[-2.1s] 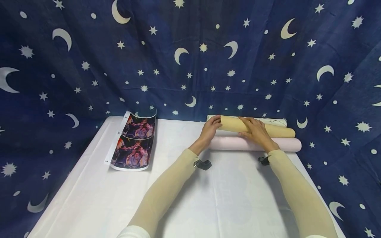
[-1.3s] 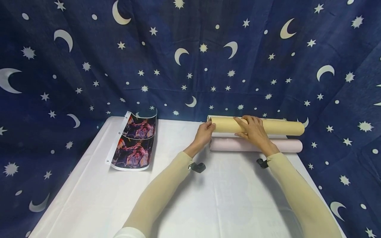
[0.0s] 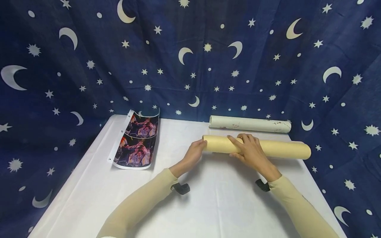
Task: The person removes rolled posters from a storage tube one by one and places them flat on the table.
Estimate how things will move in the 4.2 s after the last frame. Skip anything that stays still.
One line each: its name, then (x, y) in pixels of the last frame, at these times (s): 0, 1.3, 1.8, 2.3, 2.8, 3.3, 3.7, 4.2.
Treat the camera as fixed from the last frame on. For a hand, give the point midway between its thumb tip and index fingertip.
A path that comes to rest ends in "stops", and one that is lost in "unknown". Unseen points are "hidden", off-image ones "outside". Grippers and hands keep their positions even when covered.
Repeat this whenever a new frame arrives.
yellow poster tube: (257, 147) (243, 163) (242, 163) (244, 162) (244, 163) (244, 164) (244, 164) (247, 165)
left hand: (209, 141) (197, 157) (197, 157) (199, 156) (200, 157) (199, 158) (198, 158) (193, 158)
right hand: (230, 146) (218, 163) (218, 162) (216, 161) (217, 161) (217, 162) stops

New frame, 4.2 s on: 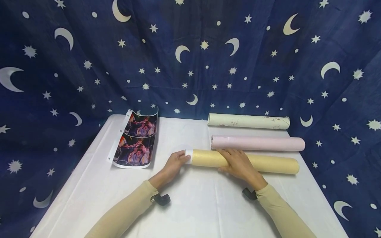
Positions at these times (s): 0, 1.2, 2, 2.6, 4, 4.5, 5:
yellow poster tube: (246, 162) (249, 162) (253, 159) (255, 159) (261, 158) (262, 158) (264, 158)
purple team photo poster: (189, 157) (188, 154) (189, 150) (189, 149) (186, 146) stops
left hand: (192, 156) (188, 155) (184, 150) (181, 147) (169, 140) (163, 139) (160, 138)
right hand: (219, 160) (223, 159) (227, 156) (229, 155) (235, 153) (236, 154) (239, 153)

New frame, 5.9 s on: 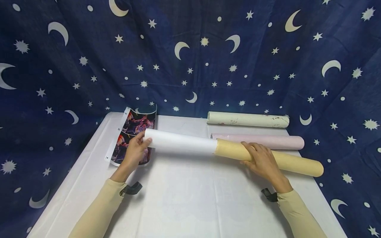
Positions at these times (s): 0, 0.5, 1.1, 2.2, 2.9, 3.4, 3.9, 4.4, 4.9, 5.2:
yellow poster tube: (270, 159) (271, 159) (271, 163) (262, 151) (257, 140) stops
pink poster tube: (257, 140) (257, 140) (257, 140) (256, 137) (253, 128) stops
purple team photo poster: (182, 143) (181, 142) (176, 132) (172, 129) (169, 132) (175, 133) (197, 133) (209, 136) (208, 138) (204, 143)
left hand: (151, 135) (146, 134) (138, 129) (133, 129) (131, 132) (137, 130) (160, 127) (172, 130) stops
right hand: (244, 153) (246, 153) (245, 158) (237, 150) (235, 139) (237, 132) (223, 141) (221, 146) (224, 141) (224, 145)

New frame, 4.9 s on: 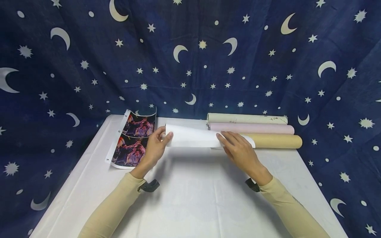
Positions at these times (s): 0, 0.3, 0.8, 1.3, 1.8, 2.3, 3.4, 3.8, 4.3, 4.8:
purple team photo poster: (207, 138) (203, 143) (199, 149) (195, 148) (198, 140) (199, 139) (199, 146) stops
left hand: (173, 131) (173, 133) (171, 130) (162, 124) (177, 140) stops

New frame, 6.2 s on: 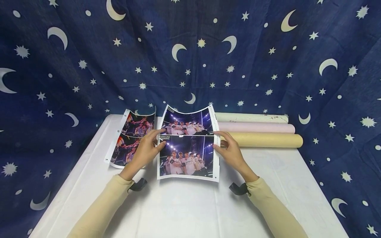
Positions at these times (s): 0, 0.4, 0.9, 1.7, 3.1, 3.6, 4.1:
purple team photo poster: (188, 139) (184, 136) (180, 134) (179, 136) (177, 141) stops
left hand: (166, 136) (162, 132) (160, 130) (160, 131) (159, 131) (163, 132) (174, 131)
right hand: (215, 139) (211, 135) (205, 134) (200, 136) (199, 135) (208, 138) (225, 137)

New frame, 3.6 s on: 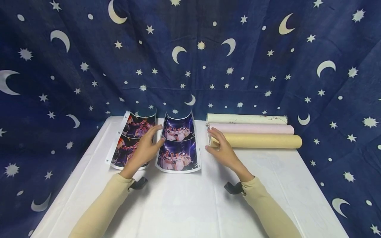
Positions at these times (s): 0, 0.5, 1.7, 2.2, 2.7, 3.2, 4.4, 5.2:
white floral poster tube: (247, 119) (247, 119) (247, 119) (247, 119) (247, 119) (248, 119) (254, 112) (257, 114)
left hand: (164, 133) (174, 132) (199, 117) (208, 115) (211, 116) (214, 114) (223, 102) (212, 108)
right hand: (208, 139) (225, 137) (239, 121) (238, 118) (233, 120) (235, 119) (247, 110) (242, 113)

